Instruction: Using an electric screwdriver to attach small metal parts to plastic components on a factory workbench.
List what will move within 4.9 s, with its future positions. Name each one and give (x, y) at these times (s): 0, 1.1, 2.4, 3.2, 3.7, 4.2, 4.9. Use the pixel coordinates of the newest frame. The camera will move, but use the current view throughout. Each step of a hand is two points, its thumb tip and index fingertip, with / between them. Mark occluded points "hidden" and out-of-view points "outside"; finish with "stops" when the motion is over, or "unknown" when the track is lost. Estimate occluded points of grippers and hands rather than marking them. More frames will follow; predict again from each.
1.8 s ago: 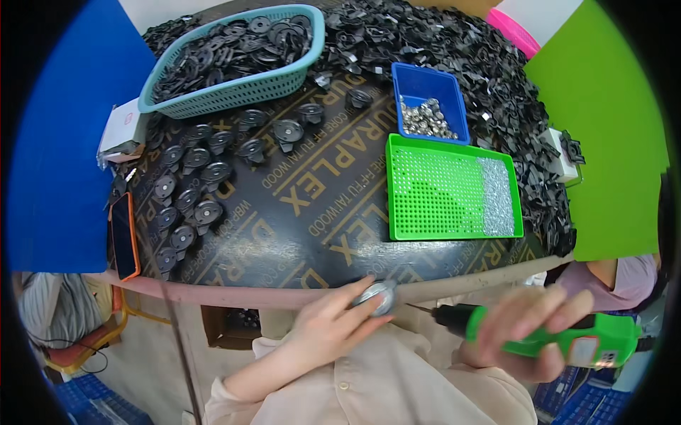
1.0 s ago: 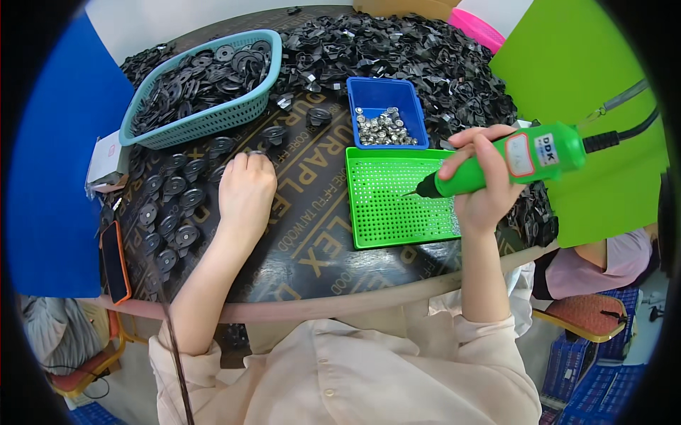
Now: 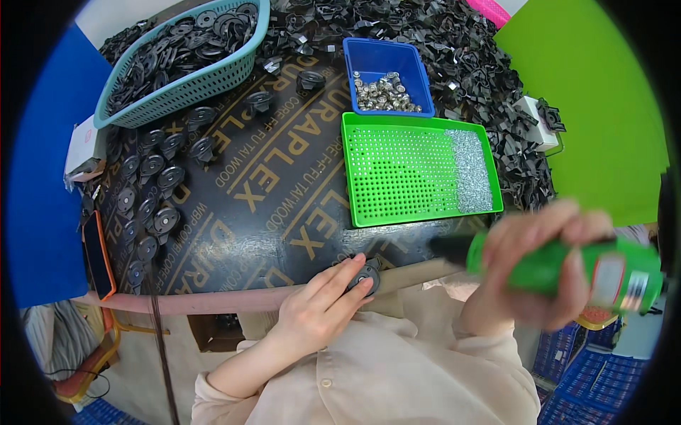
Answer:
green electric screwdriver: (559, 270) (517, 129) (522, 334) (563, 300) (543, 173) (568, 209) (498, 341)
right hand: (577, 264)/(578, 219) (489, 102)/(482, 96) (469, 355)/(508, 312) (551, 312)/(570, 281) (528, 143)/(527, 130) (566, 186)/(563, 161) (436, 353)/(463, 315)

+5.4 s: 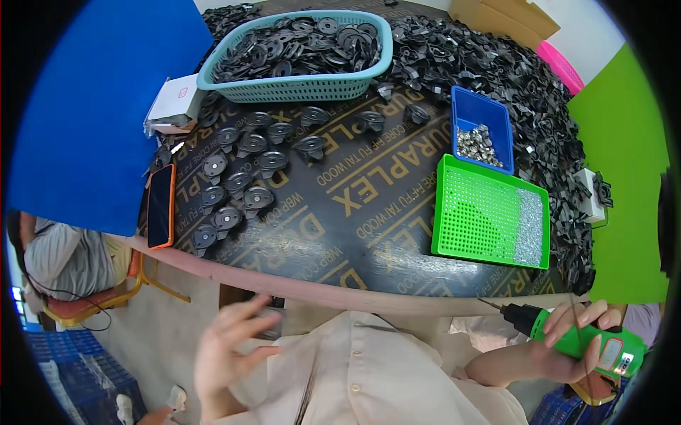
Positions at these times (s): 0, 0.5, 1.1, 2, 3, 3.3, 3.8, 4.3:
green electric screwdriver: (583, 340) (603, 293) (582, 212) (560, 336) (587, 231) (599, 249) (557, 345) (548, 350)
black plastic disc assembly: (257, 198) (267, 203) (427, 305) (432, 306) stops
left hand: (282, 354)/(276, 318) (258, 221)/(262, 199) (411, 326)/(429, 309) (418, 326)/(429, 307) (419, 319)/(428, 309) (419, 321)/(428, 309) stops
right hand: (594, 345)/(602, 318) (612, 286)/(615, 263) (570, 187)/(568, 178) (545, 345)/(559, 318) (579, 206)/(579, 195) (597, 225)/(595, 210) (532, 356)/(551, 327) (501, 361)/(529, 333)

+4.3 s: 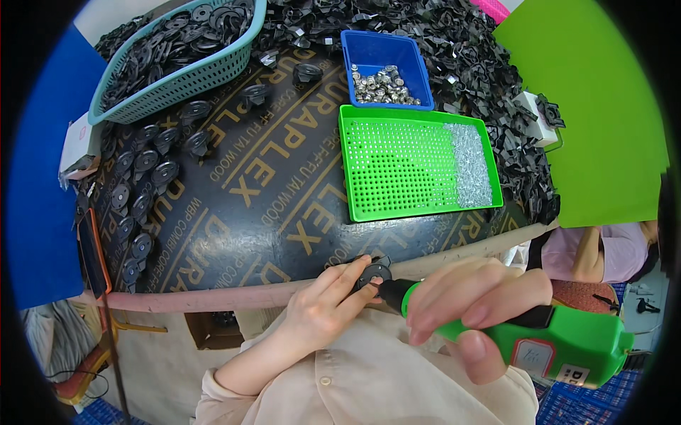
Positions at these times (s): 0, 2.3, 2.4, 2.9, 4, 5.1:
green electric screwdriver: (516, 329) (526, 332) (525, 332) (569, 303) (538, 140) (537, 290)
black plastic disc assembly: (373, 278) (373, 277) (373, 277) (253, 345) hidden hidden
black plastic disc assembly: (142, 245) (142, 245) (142, 245) (142, 245) (380, 273) (382, 270)
left hand: (371, 296)/(369, 281) (367, 293)/(373, 278) (369, 292)/(372, 278) (264, 368)/(259, 342) (370, 296)/(380, 273) (380, 293)/(382, 272)
right hand: (452, 350)/(483, 313) (486, 347)/(511, 315) (481, 349)/(507, 316) (577, 314)/(588, 269) (517, 114)/(515, 103) (513, 296)/(538, 261)

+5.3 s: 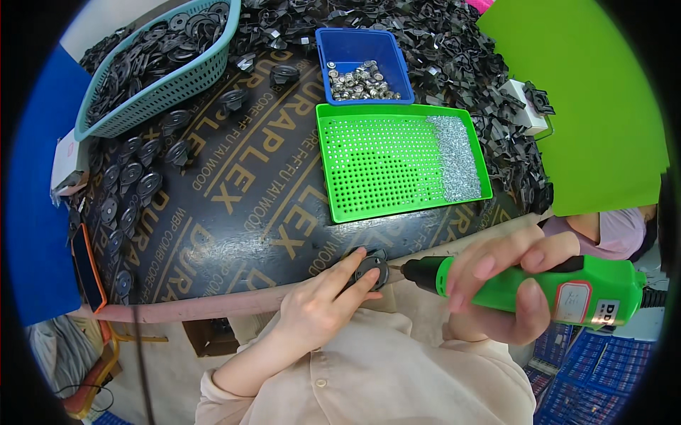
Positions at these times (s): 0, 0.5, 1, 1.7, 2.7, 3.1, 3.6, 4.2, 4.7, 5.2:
green electric screwdriver: (537, 287) (536, 282) (538, 279) (536, 280) (518, 295) (553, 184) (544, 173) (543, 173) (524, 304) (522, 309)
right hand: (522, 290)/(534, 252) (534, 292)/(536, 251) (533, 285)/(538, 243) (528, 286)/(537, 248) (457, 307)/(489, 271) (539, 157)/(535, 139) (522, 145)/(522, 131) (525, 144)/(523, 130) (495, 322)/(514, 280) (444, 335)/(468, 301)

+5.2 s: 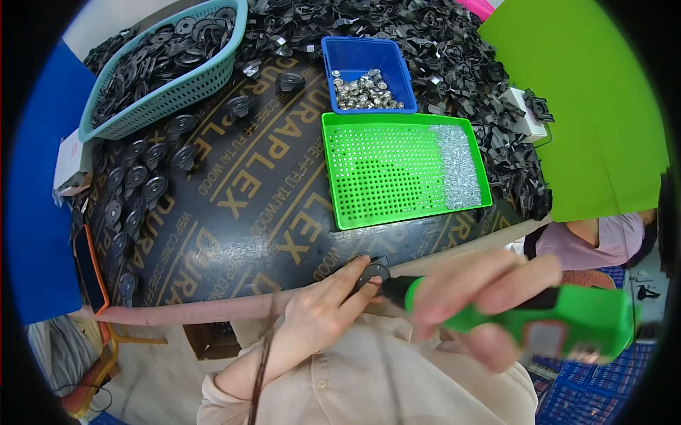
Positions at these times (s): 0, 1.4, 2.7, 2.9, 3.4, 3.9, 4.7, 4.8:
green electric screwdriver: (521, 312) (553, 304) (514, 316) (506, 322) (550, 282) (567, 243) (498, 116) (498, 114)
black plastic disc assembly: (372, 277) (372, 278) (373, 277) (371, 277) (214, 361) hidden hidden hidden
black plastic disc assembly: (128, 285) (128, 285) (128, 285) (128, 285) (128, 285) (124, 296) (345, 282) (348, 282)
left hand: (370, 296)/(370, 281) (370, 297)/(370, 282) (371, 293)/(369, 280) (369, 291)/(368, 280) (234, 385)/(220, 357) (136, 303)/(125, 291) (349, 305)/(351, 281) (352, 301)/(351, 280)
right hand: (448, 338)/(471, 305) (555, 317)/(575, 275) (465, 328)/(485, 287) (451, 340)/(474, 297) (566, 281)/(567, 246) (582, 234)/(577, 205) (467, 87)/(463, 82) (462, 86)/(458, 81)

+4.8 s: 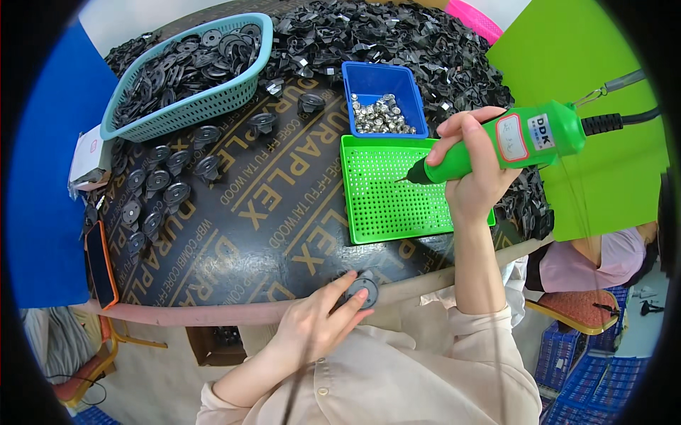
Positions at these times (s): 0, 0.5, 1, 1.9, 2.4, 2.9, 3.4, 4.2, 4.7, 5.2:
green electric screwdriver: (500, 142) (526, 160) (534, 294) (512, 310) (507, 310) (505, 306) (484, 169) (538, 290) (499, 341) (510, 190)
right hand: (470, 118)/(467, 113) (507, 133)/(503, 121) (553, 296)/(558, 257) (487, 322)/(512, 286) (485, 316)/(502, 284) (463, 327)/(478, 290) (448, 146)/(445, 123) (556, 292)/(554, 251) (467, 352)/(488, 323) (496, 166)/(491, 137)

